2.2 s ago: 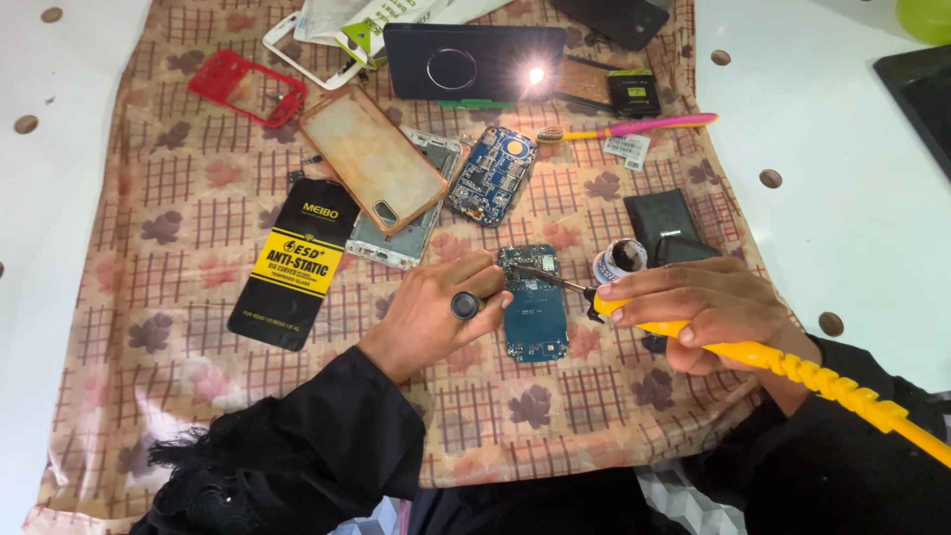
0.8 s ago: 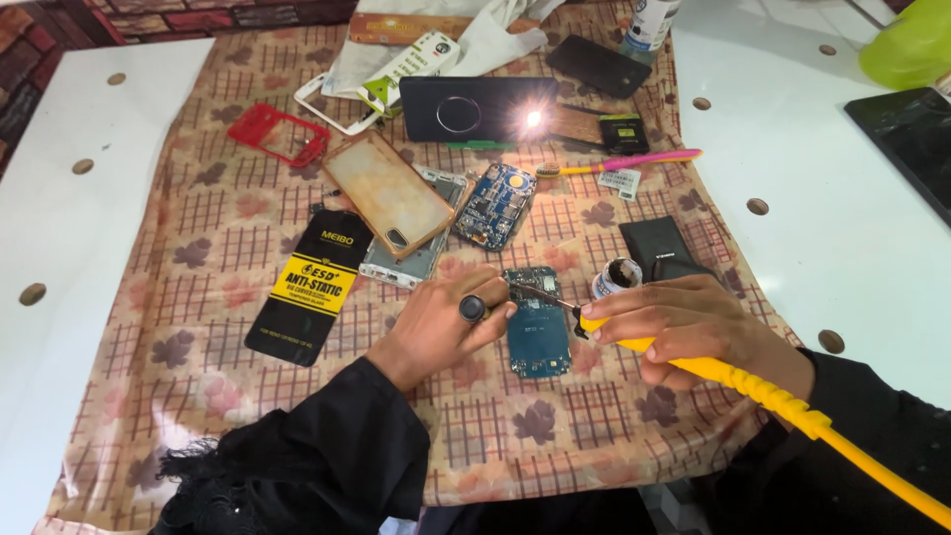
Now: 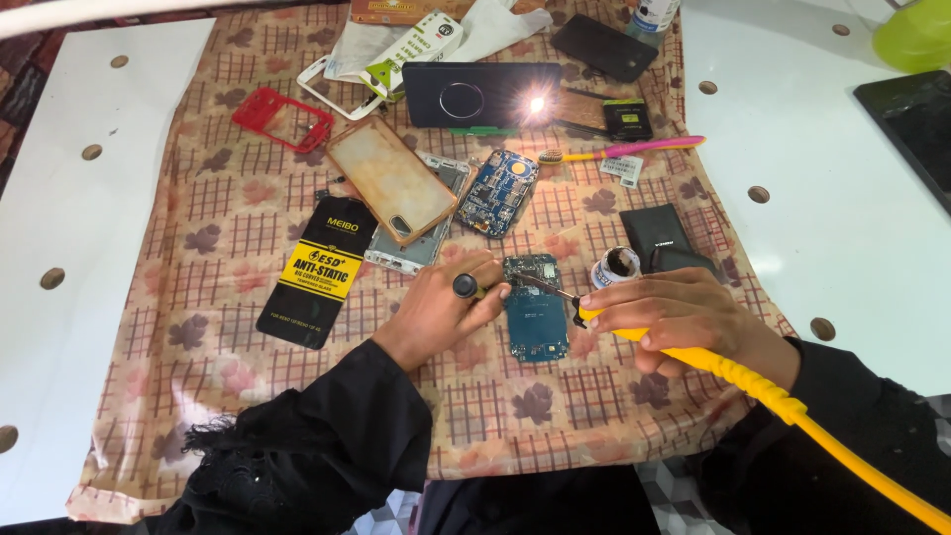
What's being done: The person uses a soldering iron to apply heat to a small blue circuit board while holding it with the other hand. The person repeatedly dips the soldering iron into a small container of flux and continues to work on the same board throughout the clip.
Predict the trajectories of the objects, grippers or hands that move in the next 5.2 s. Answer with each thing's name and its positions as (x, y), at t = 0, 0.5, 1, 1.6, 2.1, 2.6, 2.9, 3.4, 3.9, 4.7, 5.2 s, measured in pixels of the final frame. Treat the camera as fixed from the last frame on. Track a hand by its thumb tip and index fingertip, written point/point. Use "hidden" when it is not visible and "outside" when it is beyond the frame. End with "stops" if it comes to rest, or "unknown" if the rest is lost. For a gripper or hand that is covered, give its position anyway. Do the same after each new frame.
right hand: (628, 360)/(607, 331) (635, 361)/(656, 331) (624, 369)/(623, 335) (612, 367)/(632, 343) (612, 372)/(626, 350) (623, 378)/(627, 354) (627, 361)/(658, 338) (636, 356)/(661, 330) (625, 356)/(632, 331) (619, 365)/(645, 338) (608, 355)/(636, 327)

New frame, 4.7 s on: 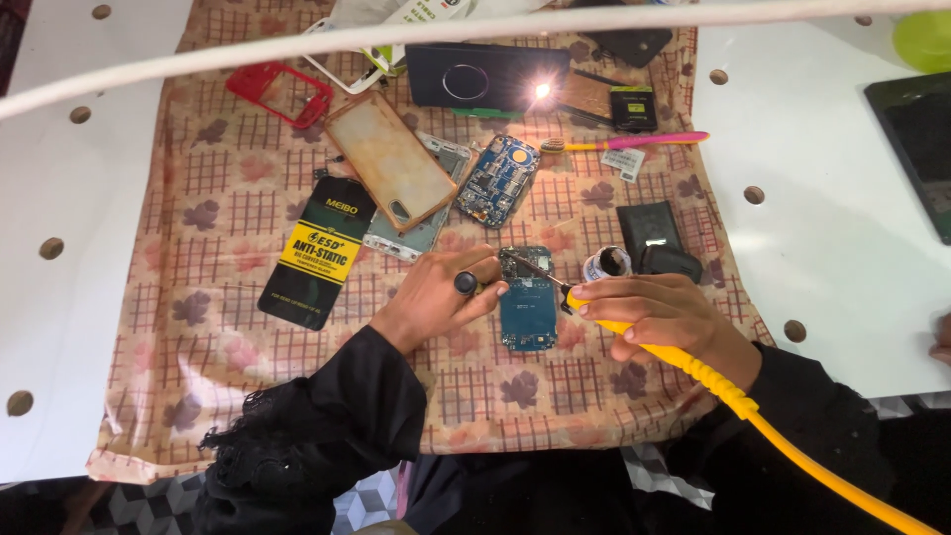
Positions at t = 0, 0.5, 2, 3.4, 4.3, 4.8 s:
yellow soldering iron: (614, 322) (612, 325) (615, 329) (618, 343) stops
right hand: (603, 351)/(629, 331) (594, 342)/(621, 321) (600, 350)/(629, 331) (607, 355)/(643, 347) (603, 352)/(633, 344) (615, 358)/(643, 344)

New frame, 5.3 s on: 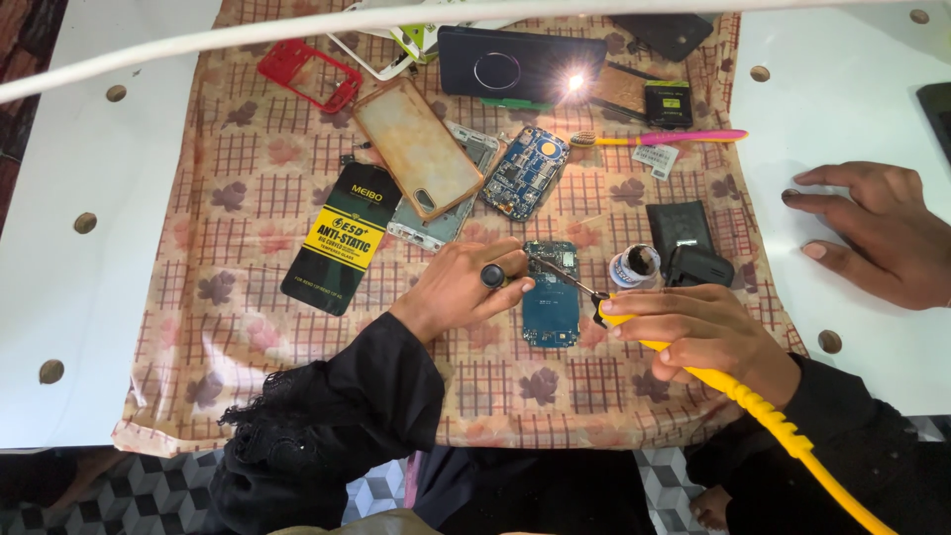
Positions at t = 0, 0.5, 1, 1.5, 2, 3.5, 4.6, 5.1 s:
yellow soldering iron: (648, 339) (662, 341) (652, 346) (764, 327) (824, 346) (661, 333) (668, 339) (675, 340)
right hand: (639, 356)/(663, 347) (651, 366)/(685, 347) (642, 372)/(676, 358) (804, 368)/(815, 326) (896, 405)/(788, 289) (659, 361)/(689, 332) (670, 377)/(703, 344) (668, 372)/(700, 341)

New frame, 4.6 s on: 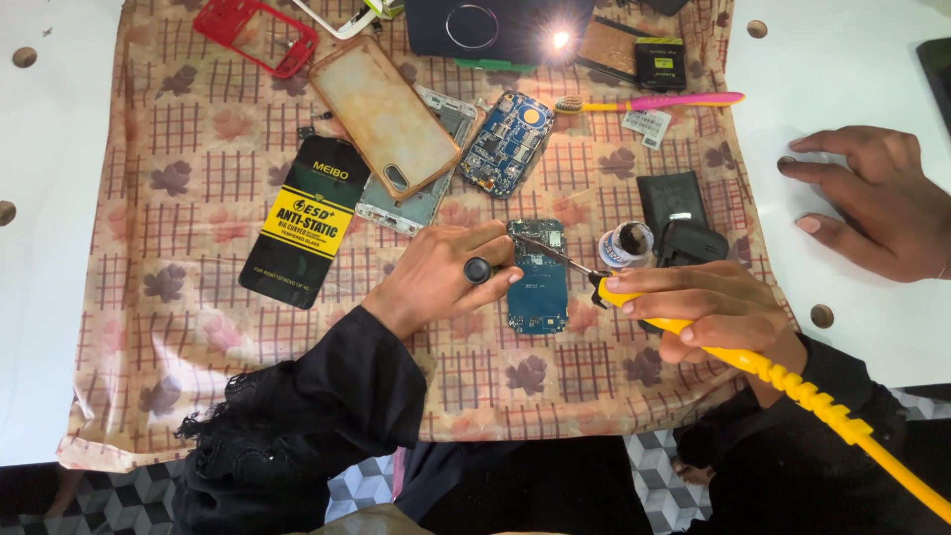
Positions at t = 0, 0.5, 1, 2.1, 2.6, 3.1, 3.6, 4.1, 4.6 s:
yellow soldering iron: (660, 320) (667, 320) (668, 329) (668, 339) (666, 334) (666, 335) (669, 345) (677, 335) (681, 334)
right hand: (662, 358)/(697, 325) (660, 353)/(693, 322) (659, 362)/(704, 336) (659, 372)/(710, 350) (655, 363)/(705, 341) (654, 365)/(707, 342) (658, 375)/(714, 354) (675, 363)/(721, 337) (675, 356)/(711, 327)

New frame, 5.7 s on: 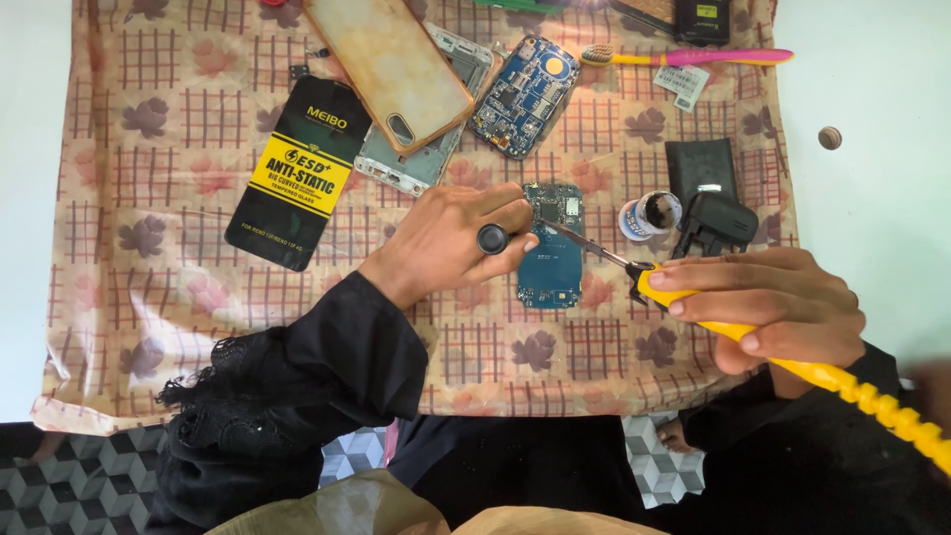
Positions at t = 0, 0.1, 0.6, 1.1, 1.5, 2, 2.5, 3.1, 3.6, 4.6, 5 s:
yellow soldering iron: (713, 321) (723, 321) (740, 352) (748, 366) (746, 365) (754, 367) (743, 371) (746, 374) (760, 367) (769, 364) (780, 346)
right hand: (712, 330)/(761, 321) (720, 340)/(770, 321) (768, 389)/(803, 351) (760, 407)/(812, 365) (766, 410)/(806, 367) (746, 395)/(812, 358) (767, 411)/(807, 369) (773, 415)/(811, 367) (738, 388)/(804, 359) (782, 404)/(807, 356) (819, 392)/(825, 336)

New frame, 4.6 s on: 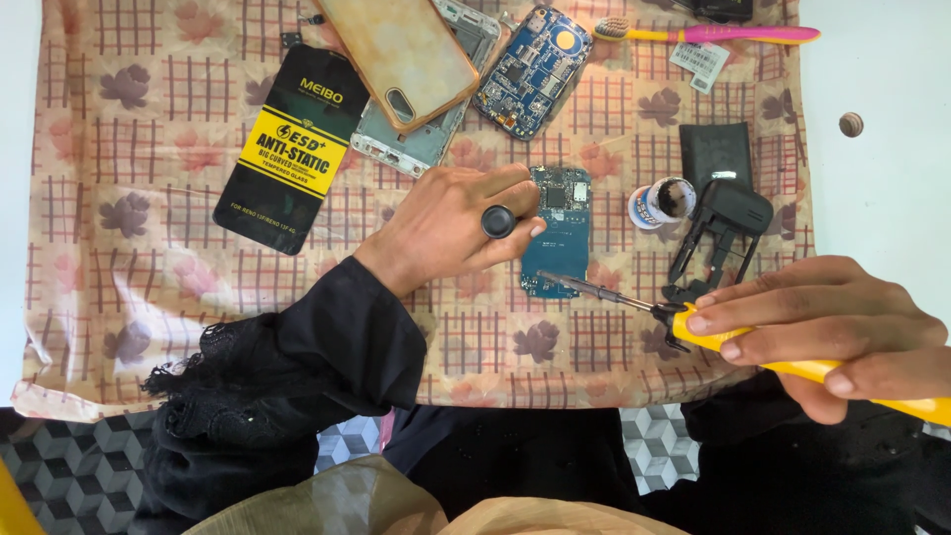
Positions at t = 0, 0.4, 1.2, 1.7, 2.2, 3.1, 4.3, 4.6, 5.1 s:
yellow soldering iron: (773, 358) (786, 341) (789, 353) (812, 345) (812, 353) (814, 359) (825, 359) (821, 362) (816, 372)
right hand: (783, 398)/(812, 351) (824, 388)/(833, 331) (865, 422)/(842, 349) (870, 410)/(802, 333) (808, 373)/(789, 330) (901, 433)/(806, 347) (813, 356)/(838, 361) (888, 433)/(863, 364) (852, 448)/(792, 366)

